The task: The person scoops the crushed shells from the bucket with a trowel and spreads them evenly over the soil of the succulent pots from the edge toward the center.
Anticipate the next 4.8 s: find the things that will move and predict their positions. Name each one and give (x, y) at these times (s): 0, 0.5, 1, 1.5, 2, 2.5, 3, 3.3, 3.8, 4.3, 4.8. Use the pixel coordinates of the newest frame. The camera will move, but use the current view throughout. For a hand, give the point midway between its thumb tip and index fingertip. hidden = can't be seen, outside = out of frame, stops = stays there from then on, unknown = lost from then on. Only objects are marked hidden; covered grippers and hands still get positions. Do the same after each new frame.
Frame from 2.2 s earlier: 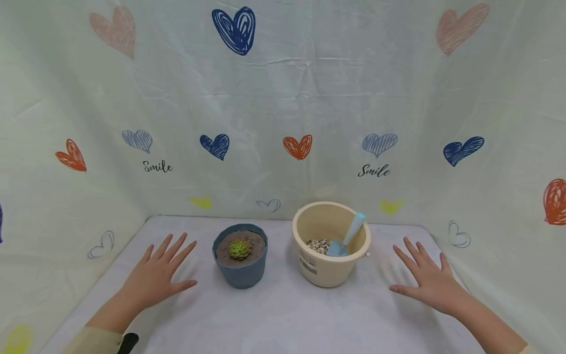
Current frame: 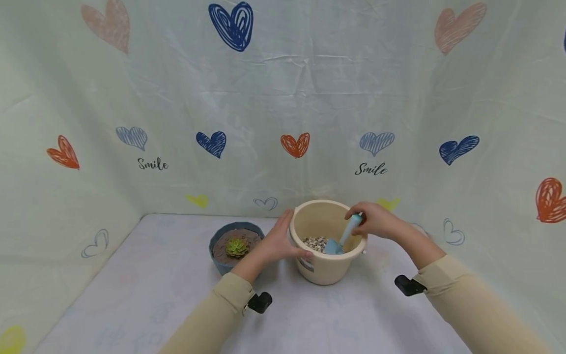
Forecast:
light blue plastic trowel: (341, 240) (341, 239) (337, 242) (335, 242) (333, 241) (333, 240) (335, 236) (338, 235) (339, 232) (339, 224) (319, 219)
left hand: (301, 232) (301, 232) (300, 231) (300, 231) (300, 232) (300, 232) (300, 233) (298, 234) (294, 233) (269, 224) (233, 226)
right hand: (348, 227) (347, 230) (344, 232) (343, 232) (344, 230) (347, 227) (353, 224) (358, 224) (364, 222) (368, 213) (344, 208)

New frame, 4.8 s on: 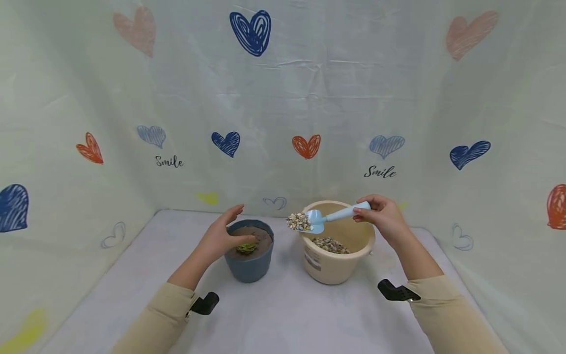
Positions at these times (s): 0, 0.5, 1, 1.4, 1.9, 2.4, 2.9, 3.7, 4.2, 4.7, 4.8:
light blue plastic trowel: (328, 218) (288, 223) (264, 230) (260, 229) (257, 227) (253, 225) stops
left hand: (245, 222) (230, 236) (228, 243) (229, 243) (231, 241) (231, 241) stops
right hand: (353, 208) (311, 210) (283, 216) (276, 215) (268, 211) (263, 208) (260, 207) stops

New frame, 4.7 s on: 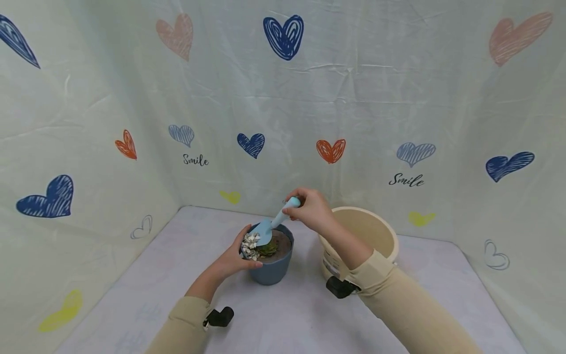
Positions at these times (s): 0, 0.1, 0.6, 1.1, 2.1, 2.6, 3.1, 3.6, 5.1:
light blue plastic trowel: (273, 223) (273, 223) (274, 222) (278, 220) (326, 216) (366, 222) (370, 244) (365, 247) (359, 250)
left hand: (252, 245) (251, 245) (252, 246) (251, 248) (292, 234) (320, 237) (329, 236) stops
right hand: (282, 207) (281, 207) (282, 205) (287, 204) (347, 206) (391, 213) (385, 234) (376, 242) (375, 239)

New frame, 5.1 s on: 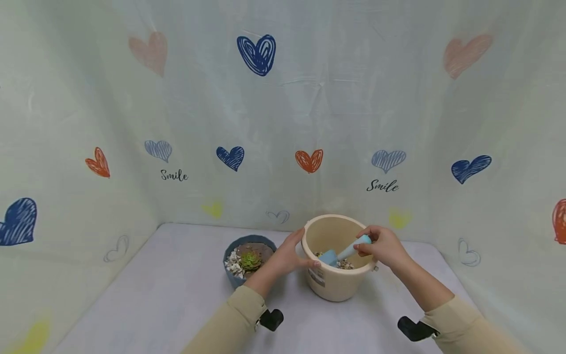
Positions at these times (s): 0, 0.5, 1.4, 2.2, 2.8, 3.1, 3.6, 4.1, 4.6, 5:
light blue plastic trowel: (341, 256) (343, 251) (347, 247) (349, 236) (316, 230) (297, 234) (273, 240) (265, 238) stops
left hand: (312, 243) (312, 245) (312, 245) (293, 237) (248, 232) (234, 237) (229, 254) (234, 254) stops
right hand: (355, 244) (359, 243) (370, 239) (378, 230) (342, 220) (320, 223) (292, 227) (279, 223) (273, 220) (273, 219)

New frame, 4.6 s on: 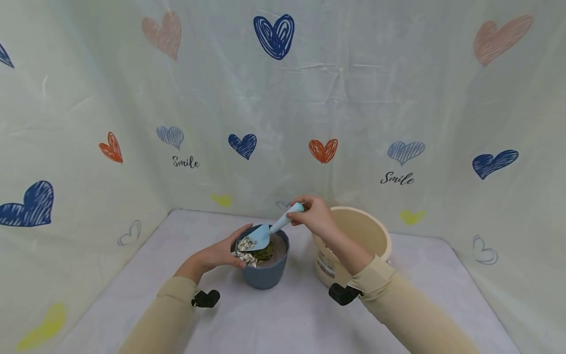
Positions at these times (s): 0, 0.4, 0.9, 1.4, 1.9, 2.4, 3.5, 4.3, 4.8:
light blue plastic trowel: (273, 229) (273, 229) (274, 228) (274, 226) (275, 226) (276, 226) (320, 218) (371, 227) (367, 239)
left hand: (247, 245) (248, 245) (249, 247) (250, 249) (252, 250) (253, 251) (278, 234) (322, 233) (326, 236)
right hand: (285, 211) (285, 211) (284, 210) (282, 207) (283, 207) (283, 209) (337, 204) (392, 214) (380, 230)

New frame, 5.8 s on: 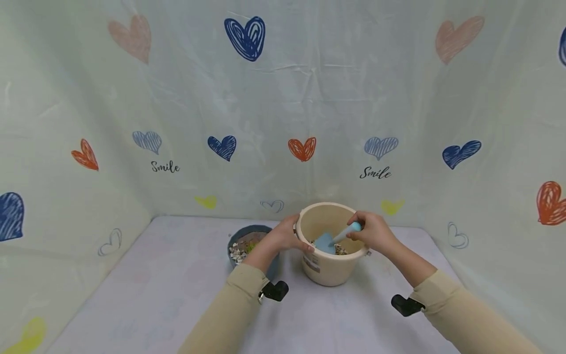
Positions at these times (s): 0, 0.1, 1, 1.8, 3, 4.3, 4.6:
light blue plastic trowel: (337, 238) (337, 239) (335, 241) (339, 238) (348, 235) (301, 222) (286, 226)
left hand: (309, 235) (310, 235) (310, 234) (311, 234) (304, 232) (248, 226) (236, 232)
right hand: (347, 233) (347, 233) (349, 231) (359, 228) (374, 225) (325, 209) (307, 212)

